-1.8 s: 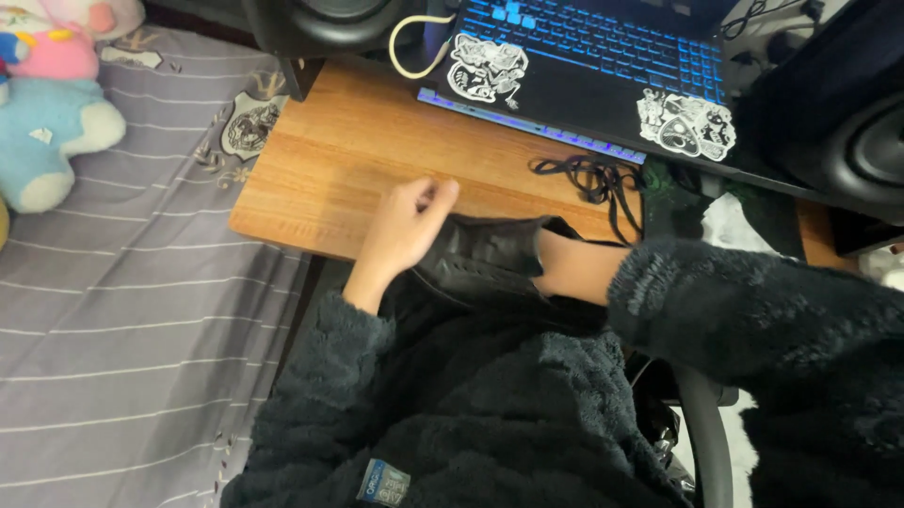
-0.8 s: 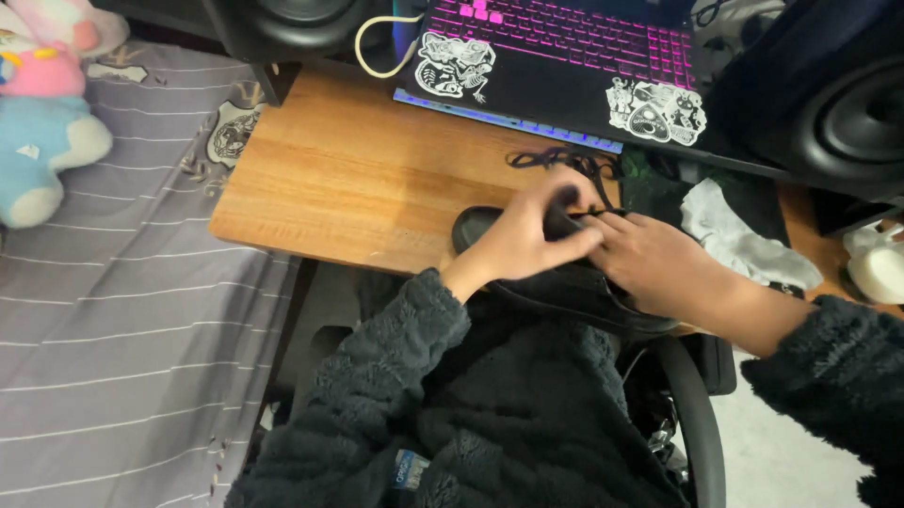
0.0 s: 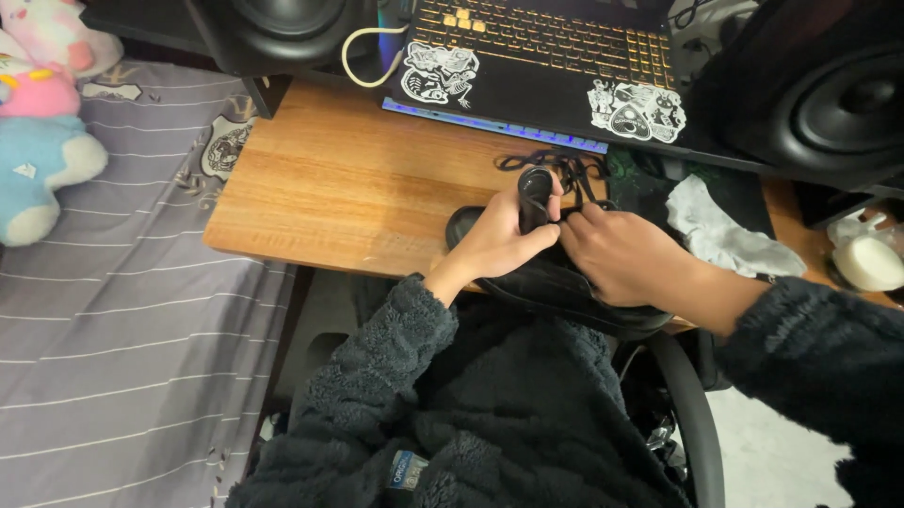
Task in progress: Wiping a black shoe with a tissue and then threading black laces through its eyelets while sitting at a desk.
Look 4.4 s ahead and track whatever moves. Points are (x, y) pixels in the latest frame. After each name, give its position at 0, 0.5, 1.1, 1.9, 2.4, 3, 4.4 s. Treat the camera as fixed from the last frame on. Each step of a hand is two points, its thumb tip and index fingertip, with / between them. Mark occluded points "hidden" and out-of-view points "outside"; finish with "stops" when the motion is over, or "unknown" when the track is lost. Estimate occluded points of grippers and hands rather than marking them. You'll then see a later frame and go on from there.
right hand: (597, 273)/(582, 239) (600, 269)/(566, 233) (586, 261)/(569, 242) (591, 268)/(563, 255) (583, 261)/(565, 265) (551, 270)/(543, 286) (564, 275)/(546, 264)

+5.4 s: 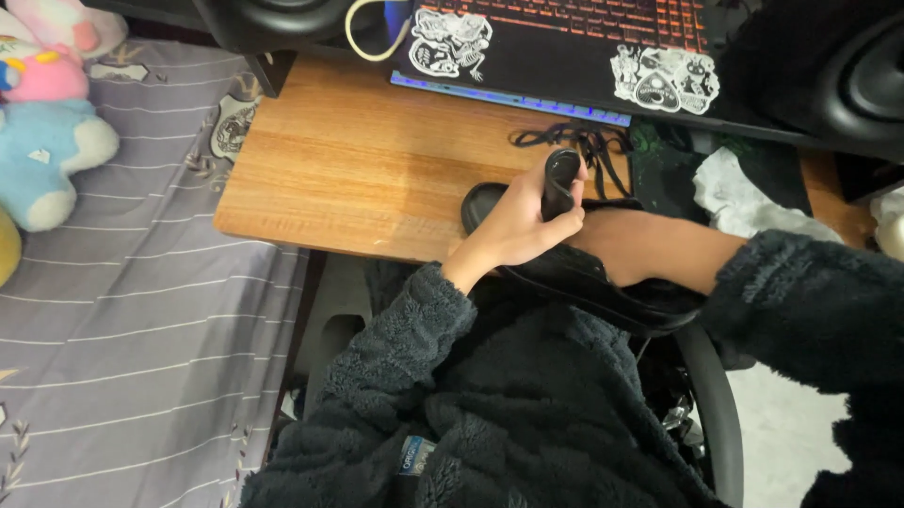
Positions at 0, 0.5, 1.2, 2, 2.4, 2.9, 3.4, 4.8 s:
left hand: (584, 216)/(584, 190) (585, 217)/(580, 199) (576, 213)/(587, 180) (574, 201)/(580, 184) (577, 203)/(586, 181) (581, 198)/(582, 182) (578, 209)/(579, 190) (584, 201)/(588, 190)
right hand: (585, 252)/(588, 249) (589, 261)/(604, 261) (551, 216)/(557, 225) (551, 239)/(552, 236) (549, 237)/(547, 237) (583, 257)/(564, 256) (628, 282)/(585, 234) (610, 286)/(618, 233)

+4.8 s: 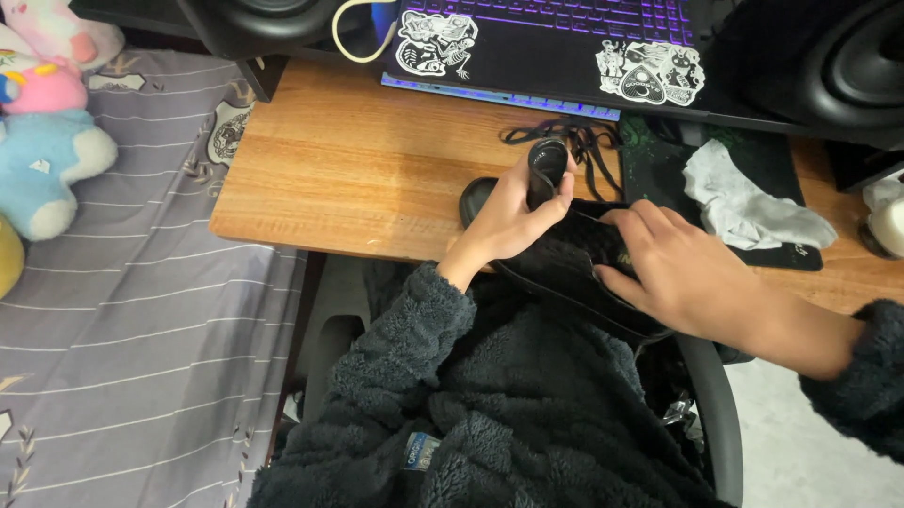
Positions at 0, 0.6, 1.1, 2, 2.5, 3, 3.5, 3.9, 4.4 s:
left hand: (571, 190)/(575, 178) (574, 188)/(580, 176) (575, 189)/(580, 178) (570, 193)/(575, 181) (577, 193)/(580, 180) (573, 204)/(560, 169) (562, 203)/(548, 169) (559, 203)/(547, 168) (560, 194)/(548, 160)
right hand: (600, 274)/(608, 221) (591, 275)/(592, 232) (576, 247)/(532, 238) (584, 256)/(561, 249) (563, 246)/(548, 240) (593, 258)/(579, 249) (593, 254)/(586, 236) (605, 242)/(580, 223) (591, 266)/(579, 233)

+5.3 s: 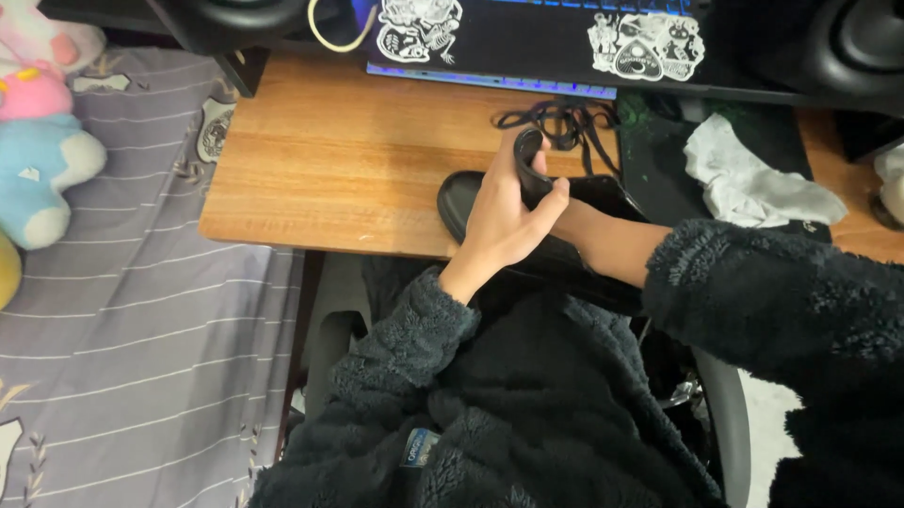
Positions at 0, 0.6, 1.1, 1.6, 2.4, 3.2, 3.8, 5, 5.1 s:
black leather shoe: (557, 251) (554, 249) (552, 252) (553, 249) (567, 247) (588, 256) (541, 214) (536, 221) (537, 221)
left hand: (559, 184)/(545, 151) (559, 185)/(545, 152) (559, 184)/(545, 150) (566, 189)/(547, 152) (562, 194)/(546, 160) (589, 227)/(563, 218) (617, 297)/(633, 230) (609, 304)/(613, 266) (609, 305)/(614, 268)
right hand: (576, 242)/(552, 232) (597, 246)/(581, 239) (582, 248)/(567, 241) (571, 236)/(560, 231) (658, 322)/(646, 279) (665, 328)/(656, 229) (626, 290)/(635, 207) (624, 279)/(628, 215) (623, 279)/(627, 217)

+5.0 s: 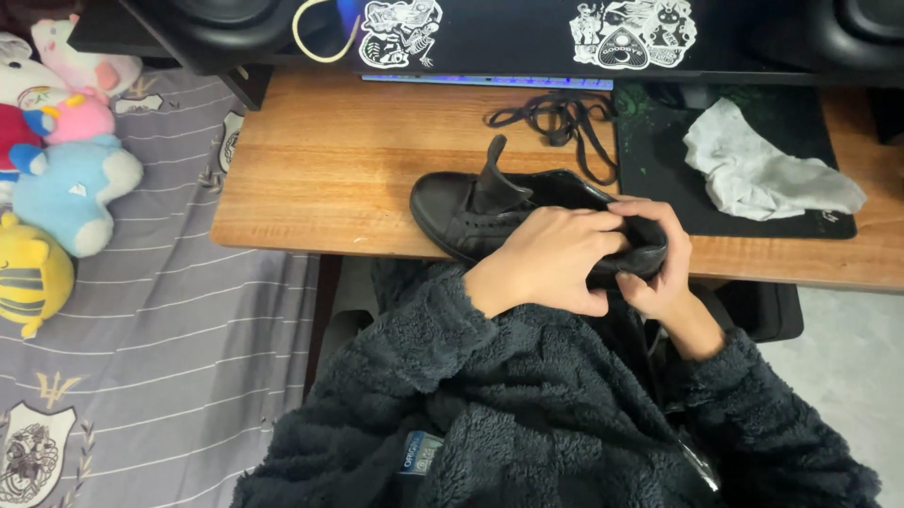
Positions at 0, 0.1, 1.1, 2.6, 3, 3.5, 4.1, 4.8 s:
black leather shoe: (525, 214) (526, 215) (537, 210) (542, 237) (541, 227) (518, 226) (481, 240) (432, 220)
left hand: (600, 298)/(605, 259) (599, 299)/(607, 261) (563, 293)/(555, 273) (535, 288)/(546, 218) (546, 280)/(541, 227) (452, 205)/(454, 161) (463, 256)/(462, 208) (435, 235)/(405, 224)
right hand: (617, 272)/(620, 206) (616, 272)/(618, 207) (589, 279)/(617, 200) (577, 294)/(618, 250) (589, 289)/(611, 235) (558, 279)/(576, 251) (538, 250)/(542, 238) (459, 167)/(441, 181)

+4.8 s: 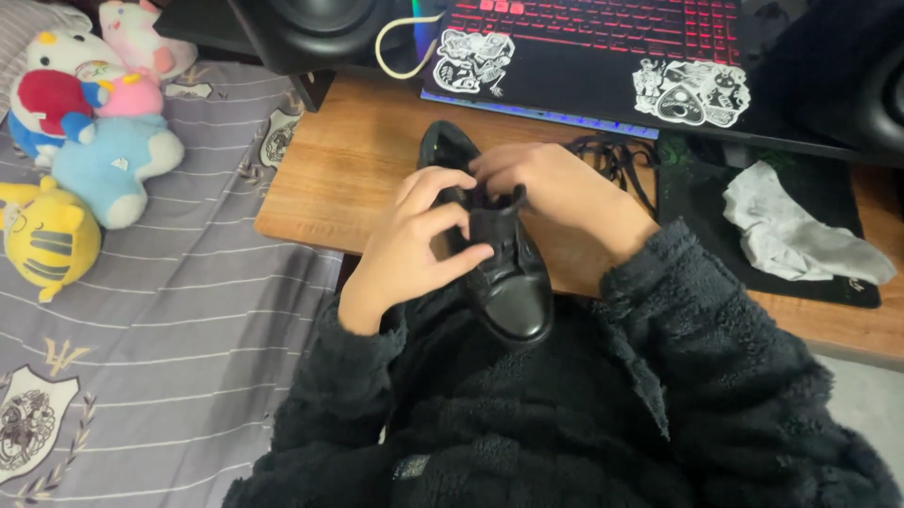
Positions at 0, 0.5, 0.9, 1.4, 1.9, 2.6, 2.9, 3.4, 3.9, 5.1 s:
black leather shoe: (490, 237) (485, 241) (484, 221) (476, 220) stops
white tissue: (794, 233) (794, 233) (794, 233) (750, 209) (506, 214) (351, 151) (346, 160) (364, 158) (429, 171) (646, 326)
black shoelace: (614, 159) (614, 159) (614, 159) (614, 159) (614, 159) (626, 183) (631, 194) (622, 207) (623, 209) (628, 213)
left hand: (489, 251)/(461, 237) (482, 226)/(472, 185) (464, 207)/(450, 192) (496, 239)/(499, 213) (491, 225)/(504, 212) (360, 195)/(360, 134) (348, 196)/(358, 132) (366, 196)/(367, 138) (455, 214)/(428, 157) (605, 338)/(626, 280)
right hand: (511, 190)/(494, 201) (480, 216)/(473, 163) (553, 213)/(543, 190) (764, 242)/(763, 223) (561, 285)/(549, 257) (564, 171)/(562, 171) (697, 143)/(695, 140) (662, 235)/(660, 231) (605, 260)/(624, 254) (607, 309)/(624, 314)

